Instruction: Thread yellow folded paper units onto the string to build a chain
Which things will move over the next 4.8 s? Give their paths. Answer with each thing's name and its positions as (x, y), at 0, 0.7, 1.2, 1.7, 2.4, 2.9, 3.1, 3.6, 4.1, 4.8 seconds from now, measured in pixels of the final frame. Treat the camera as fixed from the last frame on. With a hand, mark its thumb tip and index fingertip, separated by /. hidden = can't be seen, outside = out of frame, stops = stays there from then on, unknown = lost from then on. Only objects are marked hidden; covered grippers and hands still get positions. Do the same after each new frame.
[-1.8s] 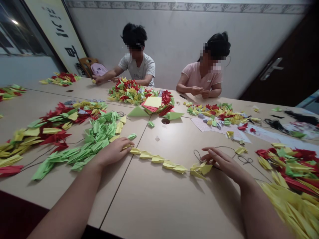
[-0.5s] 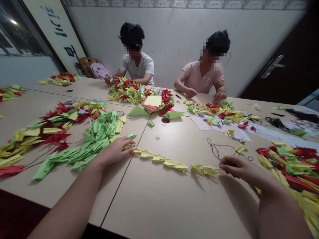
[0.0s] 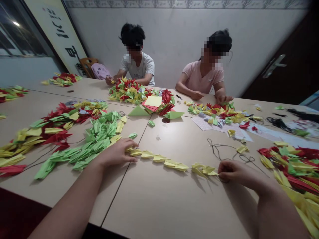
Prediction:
chain of yellow folded paper units on string: (173, 164) (173, 164) (179, 160) (185, 161) (184, 160) (184, 160) (185, 161) stops
left hand: (137, 160)/(139, 148) (138, 155)/(140, 149) (143, 154)/(144, 149) (143, 153)/(145, 145) (141, 153)/(142, 148) (142, 152)/(143, 149) (142, 150)/(143, 149) (138, 151)/(139, 151) stops
right hand: (220, 176)/(220, 177) (220, 183)/(221, 178) (222, 171)/(226, 176) (232, 162)/(232, 160) (154, 156)/(152, 152) (155, 156)/(151, 158) (155, 156)/(152, 158) stops

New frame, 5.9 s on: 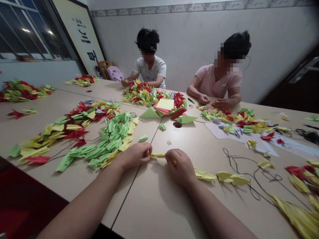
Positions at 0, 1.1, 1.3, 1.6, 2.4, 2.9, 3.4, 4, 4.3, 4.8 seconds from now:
left hand: (148, 156)/(150, 155) (148, 155)/(150, 155) (149, 155)/(152, 154) (155, 157)/(154, 154) (153, 155)/(154, 153) (155, 161)/(158, 155) (157, 161)/(159, 157) (159, 163)/(156, 158) (157, 161)/(155, 156) (155, 161)/(154, 156)

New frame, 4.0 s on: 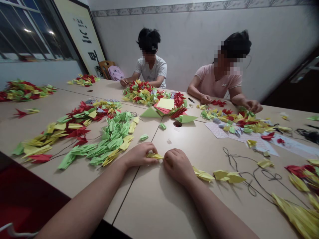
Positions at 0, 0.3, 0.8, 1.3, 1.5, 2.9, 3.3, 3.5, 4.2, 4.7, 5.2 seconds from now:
chain of yellow folded paper units on string: (197, 173) (197, 173) (197, 173) (197, 172) (198, 172) (184, 165) (199, 176) (200, 180) (189, 176) (189, 168) (190, 169)
left hand: (159, 161)/(157, 156) (157, 160)/(155, 155) (155, 160)/(154, 154) (156, 160)/(158, 154) (156, 159)/(157, 153) (145, 148)/(146, 146) (163, 144)/(165, 143) (168, 140)/(171, 139) (166, 140)/(169, 138) (176, 144)/(176, 143) (176, 139)/(175, 138)
right hand: (167, 159)/(166, 161) (168, 159)/(167, 162) (168, 159)/(167, 162) (163, 160)/(163, 159) (167, 157)/(165, 160) (231, 179)/(223, 169) (256, 226)/(252, 228) (247, 232)/(244, 238) (204, 154)/(203, 158) (178, 142)/(179, 145) (180, 140)/(180, 144)

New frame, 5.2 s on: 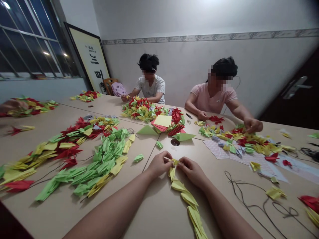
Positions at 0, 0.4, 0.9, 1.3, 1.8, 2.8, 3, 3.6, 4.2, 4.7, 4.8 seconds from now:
left hand: (173, 162)/(172, 160) (177, 159)/(173, 163) (177, 158)/(172, 162) (177, 157)/(172, 161) (176, 156)/(172, 160) (176, 157)/(173, 160) (175, 154)/(171, 158) (172, 152)/(170, 153) (174, 159)/(170, 163) (177, 171)/(173, 171) (177, 172)/(173, 171)
right hand: (177, 163)/(178, 167) (180, 160)/(181, 165) (180, 160)/(181, 165) (180, 160)/(181, 166) (180, 159)/(182, 165) (182, 157)/(184, 163) (181, 158)/(183, 163) (183, 156)/(184, 160) (189, 155)/(190, 156) (177, 175)/(181, 173) (177, 175)/(181, 173)

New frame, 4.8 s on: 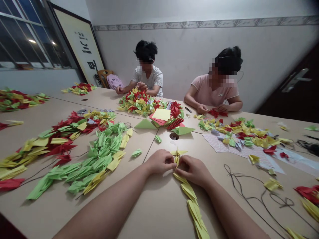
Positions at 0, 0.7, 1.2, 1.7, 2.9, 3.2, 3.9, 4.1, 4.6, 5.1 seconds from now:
chain of yellow folded paper units on string: (189, 193) (189, 193) (189, 192) (184, 197) (187, 196) stops
left hand: (177, 166)/(173, 165) (180, 169)/(174, 163) (178, 161)/(175, 164) (175, 158)/(174, 162) (182, 164)/(177, 160) (180, 157)/(177, 159) (177, 156)/(176, 158) (175, 155)/(175, 158) (177, 155)/(176, 158) (178, 154)/(177, 157)
right hand: (177, 169)/(181, 168) (181, 164)/(182, 167) (183, 164)/(184, 166) (188, 164)/(188, 166) (184, 158)/(184, 161) (185, 157)/(184, 161) (182, 159)/(181, 161) (182, 159)/(182, 161) (181, 156)/(181, 161) (182, 154)/(184, 161)

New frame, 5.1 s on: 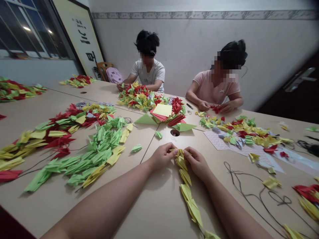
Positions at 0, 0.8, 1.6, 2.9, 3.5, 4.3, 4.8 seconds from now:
chain of yellow folded paper units on string: (186, 190) (186, 191) (186, 191) (187, 190) (189, 191) (193, 193) (190, 188)
left hand: (179, 151)/(177, 154) (179, 149)/(175, 153) (176, 147)/(172, 151) (173, 147)/(172, 149) (184, 162)/(177, 160) (183, 159)/(182, 165) (180, 161)/(178, 161)
right hand: (183, 151)/(184, 157) (184, 150)/(186, 157) (185, 157)/(191, 159) (183, 160)/(182, 159) (185, 154)/(183, 155) (186, 152)/(185, 155) (185, 154)/(184, 157)

